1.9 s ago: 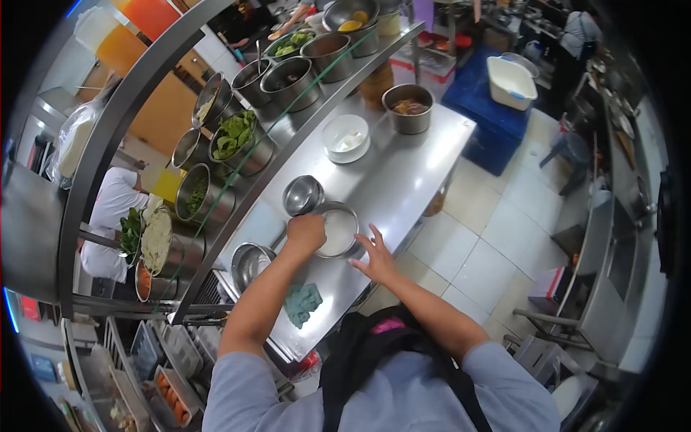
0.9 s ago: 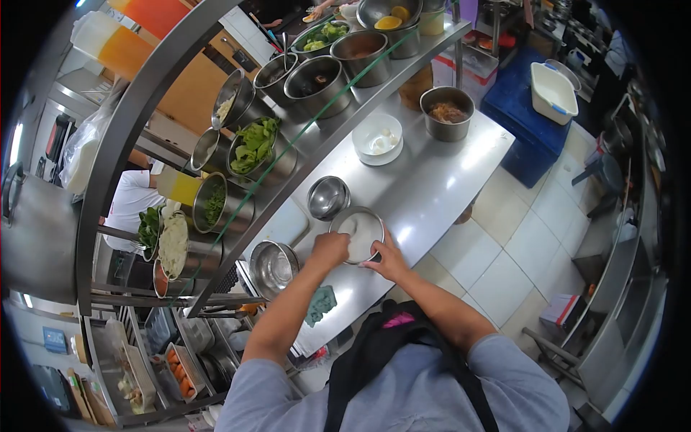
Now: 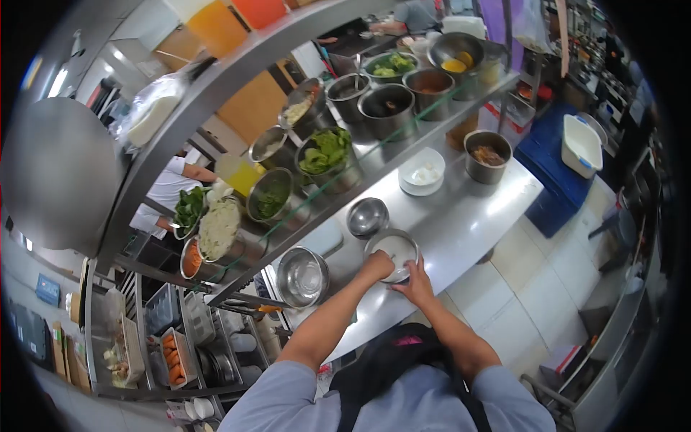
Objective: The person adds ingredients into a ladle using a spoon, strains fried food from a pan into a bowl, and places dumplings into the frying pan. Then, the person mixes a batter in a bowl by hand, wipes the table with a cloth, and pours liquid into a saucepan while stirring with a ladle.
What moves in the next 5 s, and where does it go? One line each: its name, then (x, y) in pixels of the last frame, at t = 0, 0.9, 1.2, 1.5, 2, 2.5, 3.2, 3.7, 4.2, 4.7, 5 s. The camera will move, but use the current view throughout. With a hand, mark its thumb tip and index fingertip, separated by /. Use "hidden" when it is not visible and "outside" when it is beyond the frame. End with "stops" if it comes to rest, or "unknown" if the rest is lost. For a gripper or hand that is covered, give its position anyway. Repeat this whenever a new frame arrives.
steel pot of white slurry: (393, 255) (430, 316) (470, 423) outside outside outside hidden hidden hidden hidden hidden
metal spoon: (391, 257) (442, 342) outside outside outside hidden hidden hidden hidden hidden hidden
left hand: (390, 262)/(385, 262) (383, 339)/(383, 335) (439, 378)/(442, 373) outside outside outside outside outside outside outside outside
right hand: (391, 286)/(404, 267) (415, 351)/(432, 349) outside outside outside outside unknown

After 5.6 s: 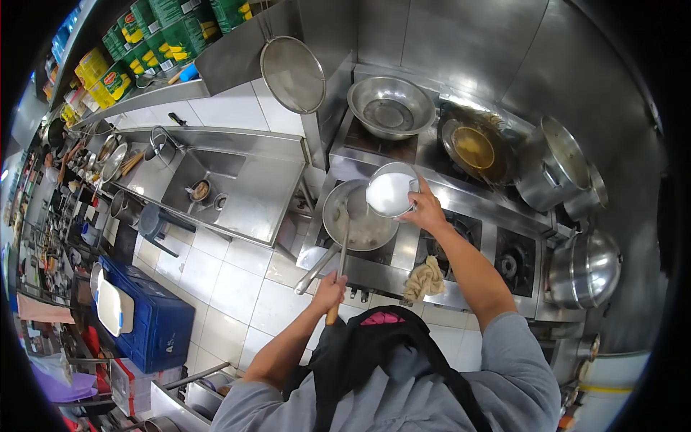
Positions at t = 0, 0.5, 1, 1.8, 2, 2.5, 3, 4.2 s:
steel ladle with wooden handle: (344, 251) (336, 250) (347, 250) (330, 243) (349, 253) (334, 251) (350, 252) (346, 253)

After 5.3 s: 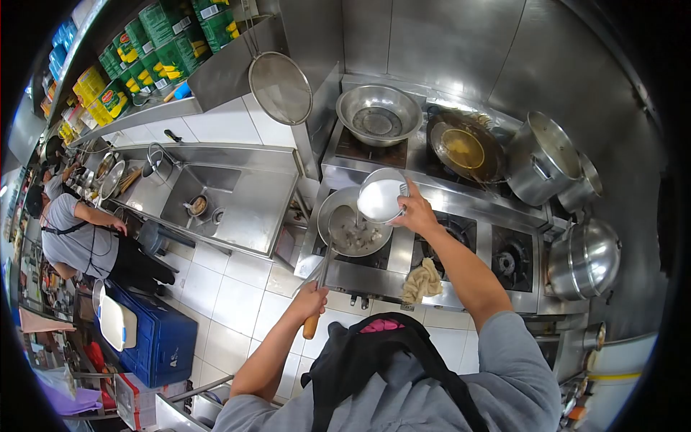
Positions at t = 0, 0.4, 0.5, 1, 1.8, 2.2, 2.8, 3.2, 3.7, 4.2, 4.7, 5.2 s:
steel pot of white slurry: (384, 195) (383, 194) (383, 194) (385, 197) (426, 235) (451, 270) (459, 284) (459, 284) (457, 282) (450, 277) stops
metal spoon: (403, 192) (402, 190) (401, 190) (403, 193) (447, 252) (468, 289) (473, 303) (474, 302) (471, 301) (468, 295) (465, 293) (466, 289)
steel ladle with wooden handle: (327, 259) (346, 258) (345, 260) (326, 250) (328, 252) (353, 249) (319, 270) (333, 252) (331, 253) (332, 252) (337, 250) (347, 248)
left hand: (328, 288)/(326, 291) (341, 285)/(345, 285) (335, 280)/(343, 280) (329, 288)/(326, 289) (329, 282)/(327, 289) (343, 284)/(336, 267) (289, 303)/(290, 285) (322, 287)/(318, 275) (322, 287)/(324, 287) (327, 286)/(322, 273) (333, 281)/(332, 272) (339, 283)/(337, 275)
right hand: (394, 224)/(405, 210) (392, 223)/(404, 209) (392, 223)/(405, 209) (394, 225)/(407, 212) (425, 265)/(445, 262) (446, 301)/(464, 299) (451, 315)/(469, 313) (451, 315)/(469, 313) (450, 313)/(468, 311) (448, 310)/(465, 306) (443, 309)/(461, 304) (444, 305)/(462, 301)

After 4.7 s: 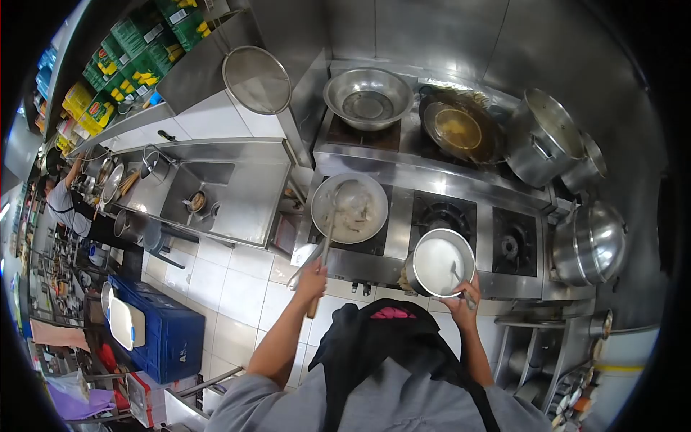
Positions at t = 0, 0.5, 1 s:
steel ladle with wooden handle: (328, 239) (338, 236) (342, 245)
left hand: (325, 270)/(324, 261) (331, 272)/(330, 264) (335, 273)/(337, 270)

